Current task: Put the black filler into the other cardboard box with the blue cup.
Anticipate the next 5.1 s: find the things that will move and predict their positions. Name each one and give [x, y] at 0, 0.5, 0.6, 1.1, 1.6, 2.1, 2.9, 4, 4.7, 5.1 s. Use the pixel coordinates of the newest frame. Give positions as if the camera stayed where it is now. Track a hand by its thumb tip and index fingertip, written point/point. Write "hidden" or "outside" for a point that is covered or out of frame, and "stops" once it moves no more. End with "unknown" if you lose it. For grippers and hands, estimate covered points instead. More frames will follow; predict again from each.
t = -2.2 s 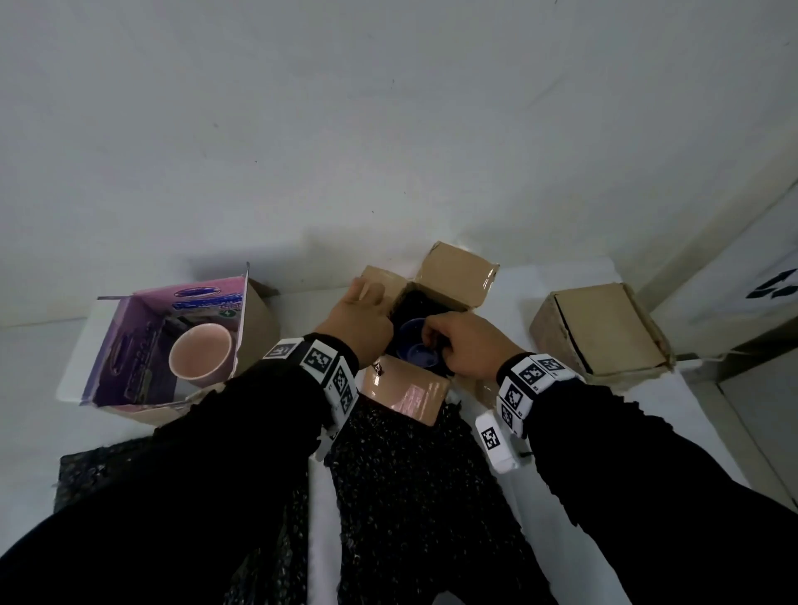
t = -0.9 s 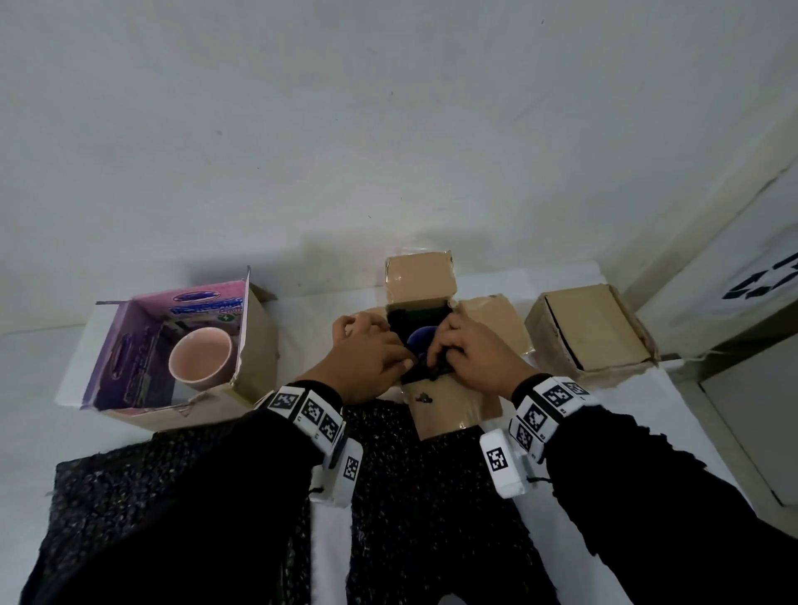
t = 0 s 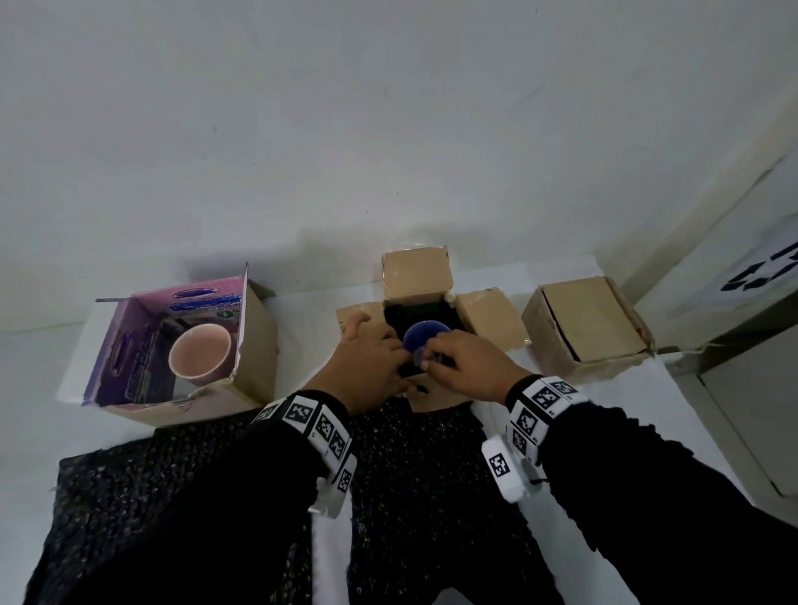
small brown cardboard box: [424, 337] [426, 340] [428, 339] [429, 341] [427, 336] [429, 337] [425, 341] [424, 343] [440, 361] [440, 361]
black bubble wrap sheet: [436, 503] [436, 503] [436, 503] [436, 503] [436, 503] [436, 503] [436, 503] [436, 503] [448, 574] [452, 595]
left hand: [413, 381]/[409, 362] [409, 387]/[396, 381] [409, 384]/[398, 374] [400, 380]/[400, 373] [393, 382]/[389, 374] [386, 377]/[393, 358] [392, 372]/[404, 362] [395, 381]/[393, 359] [420, 479]/[389, 417] [412, 455]/[392, 441]
right hand: [423, 365]/[423, 368] [420, 365]/[424, 369] [422, 367]/[425, 371] [409, 367]/[424, 382] [422, 357]/[422, 360] [421, 354]/[422, 358] [424, 360]/[423, 362] [437, 348]/[441, 340] [490, 476]/[471, 468] [458, 448]/[471, 393]

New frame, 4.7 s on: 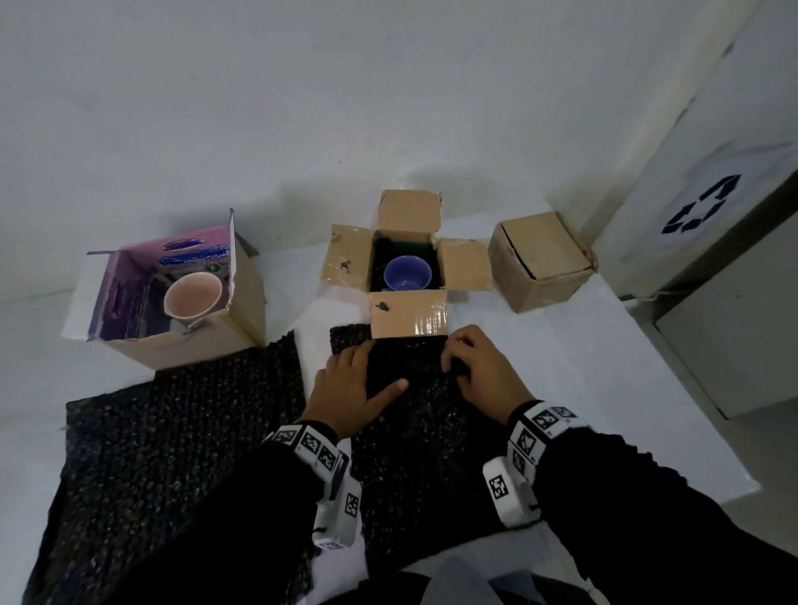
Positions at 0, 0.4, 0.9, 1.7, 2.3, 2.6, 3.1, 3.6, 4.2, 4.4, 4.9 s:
black bubble wrap sheet: [430, 439] [432, 437] [395, 353] [427, 214] [409, 224] [409, 242] [409, 244] [407, 247] [405, 250] [405, 250] [397, 239]
left hand: [403, 381]/[373, 341] [394, 352]/[377, 352] [333, 273]/[323, 270] [378, 220]/[381, 205] [385, 233]/[390, 221] [393, 264]/[402, 251] [397, 259]/[397, 249] [386, 278]/[392, 264] [396, 269]/[393, 265] [397, 271]/[394, 268] [400, 282]/[391, 283]
right hand: [464, 379]/[447, 371] [433, 347]/[442, 300] [427, 270]/[414, 257] [459, 216]/[437, 203] [429, 234]/[429, 224] [421, 262]/[436, 255] [420, 267]/[423, 242] [423, 265]/[431, 262] [419, 274]/[434, 286] [419, 286]/[436, 302] [415, 272]/[422, 258]

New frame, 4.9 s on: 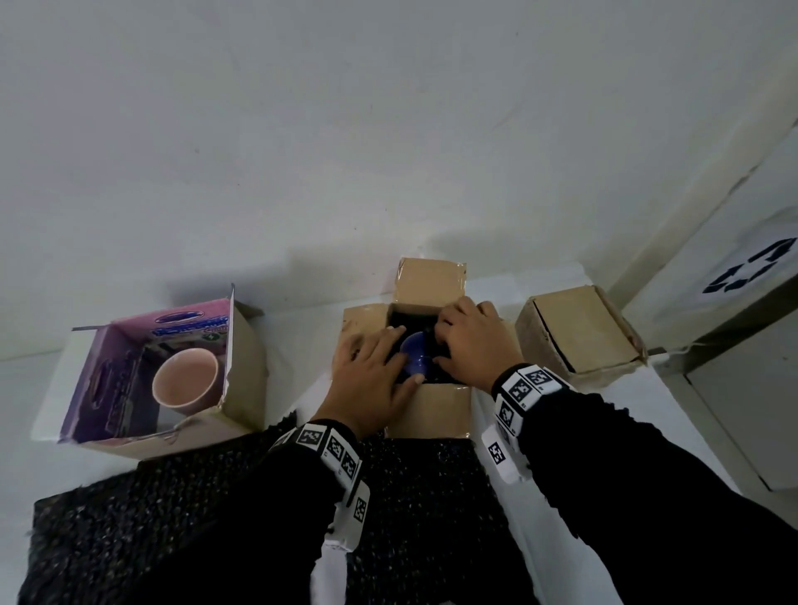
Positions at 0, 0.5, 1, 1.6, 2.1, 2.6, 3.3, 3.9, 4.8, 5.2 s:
black bubble wrap sheet: [434, 520] [434, 520] [434, 520] [434, 520] [434, 520] [434, 520] [428, 549] [444, 561] [439, 423] [419, 308]
left hand: [418, 373]/[407, 366] [420, 371]/[399, 355] [420, 363]/[401, 342] [424, 363]/[396, 353] [430, 387]/[392, 358] [424, 383]/[397, 362] [393, 527]/[385, 459] [418, 583]/[411, 476] [353, 314]/[356, 338] [358, 234]/[347, 218]
right hand: [436, 356]/[443, 337] [457, 343]/[458, 349] [451, 340]/[449, 342] [446, 368]/[454, 366] [435, 397]/[458, 373] [442, 381]/[454, 353] [466, 503]/[465, 495] [458, 469]/[455, 459] [430, 292]/[418, 224] [465, 235]/[516, 161]

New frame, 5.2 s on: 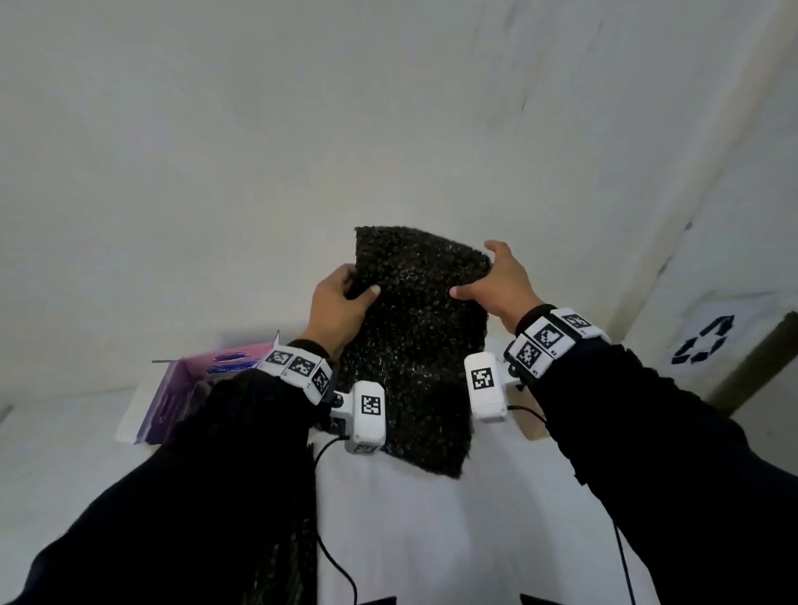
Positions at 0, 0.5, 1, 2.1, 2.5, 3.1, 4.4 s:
small brown cardboard box: [423, 390] [423, 390] [423, 390] [430, 421] [429, 411] [430, 415] [430, 408]
black bubble wrap sheet: [418, 343] [413, 299] [410, 344] [425, 372] [426, 374] [425, 376] [425, 389]
left hand: [377, 288]/[371, 278] [374, 307]/[367, 288] [387, 375]/[379, 355] [420, 447]/[413, 428] [410, 461]/[405, 445] [404, 444]/[409, 442] [403, 385]/[410, 383]
right hand: [448, 291]/[481, 246] [473, 298]/[464, 275] [456, 394]/[443, 379] [445, 415]/[450, 407] [438, 452]/[442, 424] [437, 440]/[443, 428] [443, 387]/[443, 375]

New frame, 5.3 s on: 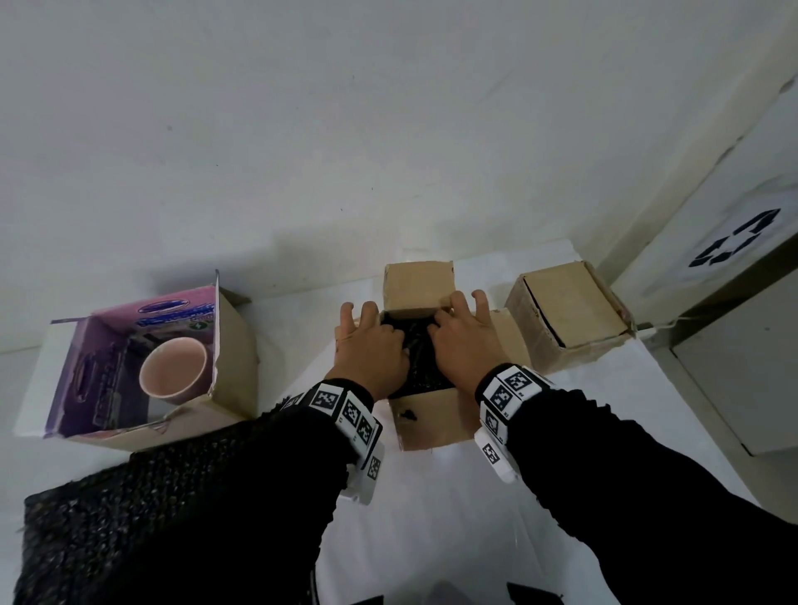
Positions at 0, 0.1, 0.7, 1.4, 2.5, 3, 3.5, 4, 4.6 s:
black bubble wrap sheet: [418, 353] [417, 354] [420, 357] [427, 360] [440, 378] [417, 369] [405, 361] [404, 359] [427, 361]
left hand: [404, 345]/[389, 354] [405, 346]/[389, 355] [403, 357]/[390, 343] [412, 360]/[392, 348] [390, 420]/[373, 412] [374, 405]/[377, 404] [390, 414]/[379, 400] [384, 429]/[379, 396] [400, 422]/[382, 396]
right hand: [440, 337]/[445, 342] [440, 335]/[446, 342] [440, 346]/[430, 340] [453, 348]/[452, 337] [439, 402]/[470, 395] [431, 375]/[415, 369] [407, 364]/[383, 354] [416, 349]/[402, 332] [449, 344]/[452, 338]

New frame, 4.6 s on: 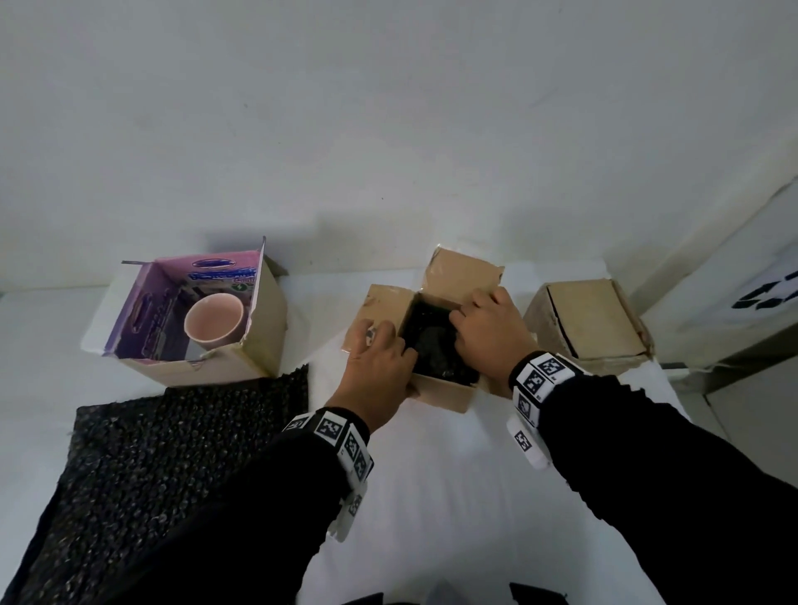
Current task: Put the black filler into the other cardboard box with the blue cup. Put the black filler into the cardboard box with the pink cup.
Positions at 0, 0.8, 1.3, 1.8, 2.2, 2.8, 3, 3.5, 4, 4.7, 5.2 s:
small brown cardboard box: [444, 342] [439, 347] [441, 350] [428, 370] [425, 367] [424, 358] [425, 356] [422, 358] [426, 363] [432, 372] [452, 334]
black bubble wrap sheet: [438, 341] [438, 351] [437, 367] [437, 367] hidden hidden hidden hidden hidden hidden hidden
left hand: [406, 402]/[392, 374] [419, 408]/[419, 376] [432, 397]/[423, 365] [406, 378]/[401, 351] [404, 394]/[405, 367] [405, 363]/[376, 317] [403, 368]/[385, 332] [402, 366]/[386, 346] [399, 357]/[392, 364] [403, 405]/[394, 354] [419, 363]/[413, 344]
right hand: [463, 337]/[468, 332] [455, 363]/[479, 358] [471, 376]/[482, 372] [459, 366]/[464, 349] [464, 398]/[451, 373] [448, 367]/[469, 340] [434, 331]/[455, 313] [425, 271]/[427, 268] [434, 382]/[431, 383] [456, 410]/[437, 396] [485, 367]/[470, 359]

